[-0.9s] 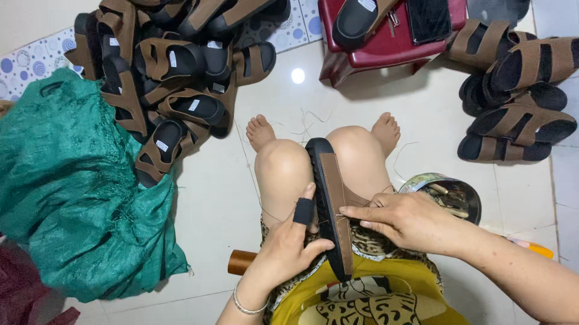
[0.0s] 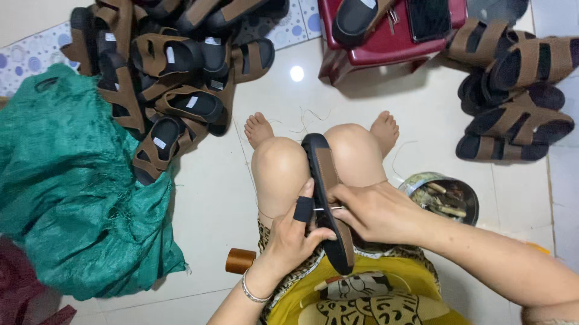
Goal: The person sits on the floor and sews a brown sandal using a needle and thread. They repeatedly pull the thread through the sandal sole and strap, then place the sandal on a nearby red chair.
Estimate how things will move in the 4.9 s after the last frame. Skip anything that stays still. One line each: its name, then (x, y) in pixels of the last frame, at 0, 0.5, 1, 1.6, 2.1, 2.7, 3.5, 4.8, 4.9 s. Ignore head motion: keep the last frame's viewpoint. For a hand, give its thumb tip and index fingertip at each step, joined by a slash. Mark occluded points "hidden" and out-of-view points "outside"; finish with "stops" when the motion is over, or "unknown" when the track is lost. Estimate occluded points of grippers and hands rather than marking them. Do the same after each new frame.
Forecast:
sewing awl needle: (342, 209) (345, 211) (380, 207) (383, 198) (391, 211) (398, 224) (429, 148) (342, 206) (348, 204)
brown sewing thread: (320, 213) (323, 215) (330, 210) (368, 184) (349, 203) (341, 207) (296, 207) (317, 212) (319, 212)
left hand: (336, 235)/(307, 187) (321, 220)/(324, 208) (293, 212)/(287, 194) (352, 231)/(353, 236) (313, 217)/(310, 195) (283, 192)/(296, 178) (210, 188)/(204, 186) (324, 229)/(298, 196) (307, 220)/(300, 222)
right hand: (334, 213)/(335, 200) (349, 219)/(339, 200) (369, 216)/(363, 214) (361, 204)/(357, 214) (438, 117)/(435, 117) (381, 233)/(377, 206) (409, 158)/(407, 126) (337, 212)/(331, 195) (345, 213)/(335, 190)

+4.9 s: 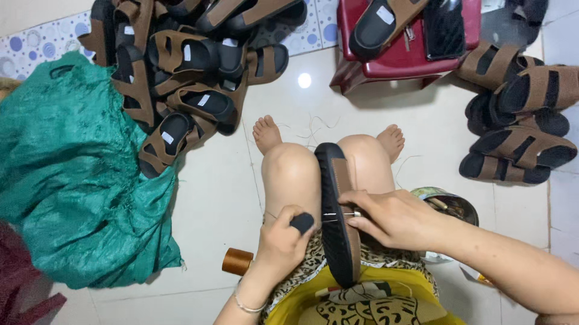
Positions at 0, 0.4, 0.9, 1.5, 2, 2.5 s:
sewing awl needle: (355, 214) (358, 217) (382, 215) (489, 211) (394, 218) (399, 214)
brown sewing thread: (326, 220) (331, 219) (318, 213) (361, 210) (352, 217) (358, 216)
left hand: (313, 227)/(306, 228) (331, 228)/(335, 209) (278, 208)/(272, 204) (341, 257)/(336, 270) (368, 247)/(358, 260) (308, 228)/(289, 245)
right hand: (351, 223)/(342, 199) (356, 224)/(344, 204) (371, 225)/(358, 209) (443, 220)/(431, 199) (370, 224)/(370, 217) (375, 225)/(366, 205)

